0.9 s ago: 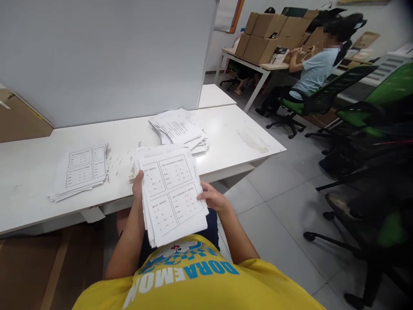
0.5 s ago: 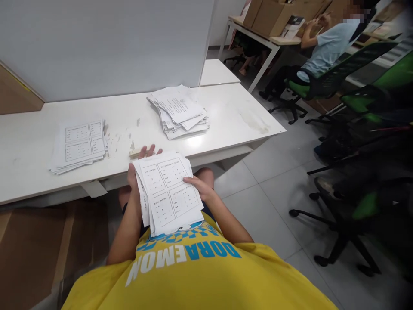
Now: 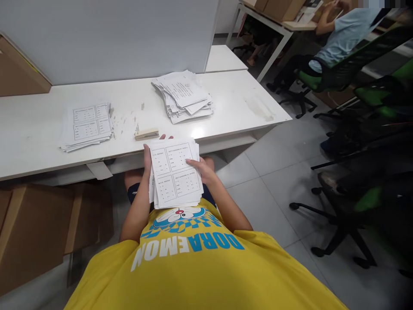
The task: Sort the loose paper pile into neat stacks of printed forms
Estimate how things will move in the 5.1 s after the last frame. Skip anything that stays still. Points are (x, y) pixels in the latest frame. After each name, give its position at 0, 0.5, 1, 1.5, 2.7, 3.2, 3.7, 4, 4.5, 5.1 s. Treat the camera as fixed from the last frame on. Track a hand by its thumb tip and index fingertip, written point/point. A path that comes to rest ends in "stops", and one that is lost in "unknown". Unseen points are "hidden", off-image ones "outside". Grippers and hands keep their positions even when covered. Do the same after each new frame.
stack of printed forms: (175, 172) (182, 173) (185, 175) (187, 170) (183, 141) stops
left hand: (148, 142)/(168, 142) (172, 170)/(172, 166) (181, 179)/(182, 172) (175, 172)/(178, 167) (150, 135)/(151, 133) (151, 135)/(152, 133) (150, 134)/(150, 131) (149, 133)/(149, 131) (151, 136)/(151, 132) (152, 136)/(151, 132)
right hand: (187, 161)/(183, 157) (197, 169)/(193, 160) (196, 174)/(198, 156) (196, 171)/(192, 165) (175, 149)/(176, 151) (176, 150)/(178, 154) (174, 152)/(176, 156) (175, 152)/(177, 158) (177, 148)/(180, 153) (176, 150)/(178, 156)

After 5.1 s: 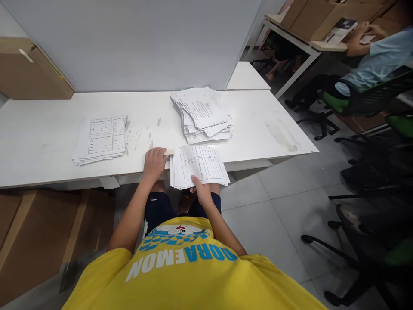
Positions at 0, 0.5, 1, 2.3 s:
stack of printed forms: (199, 166) (198, 166) (199, 164) (214, 164)
right hand: (192, 175)/(192, 181) (190, 174)/(191, 179) (190, 174)/(191, 178) (215, 173)/(216, 171)

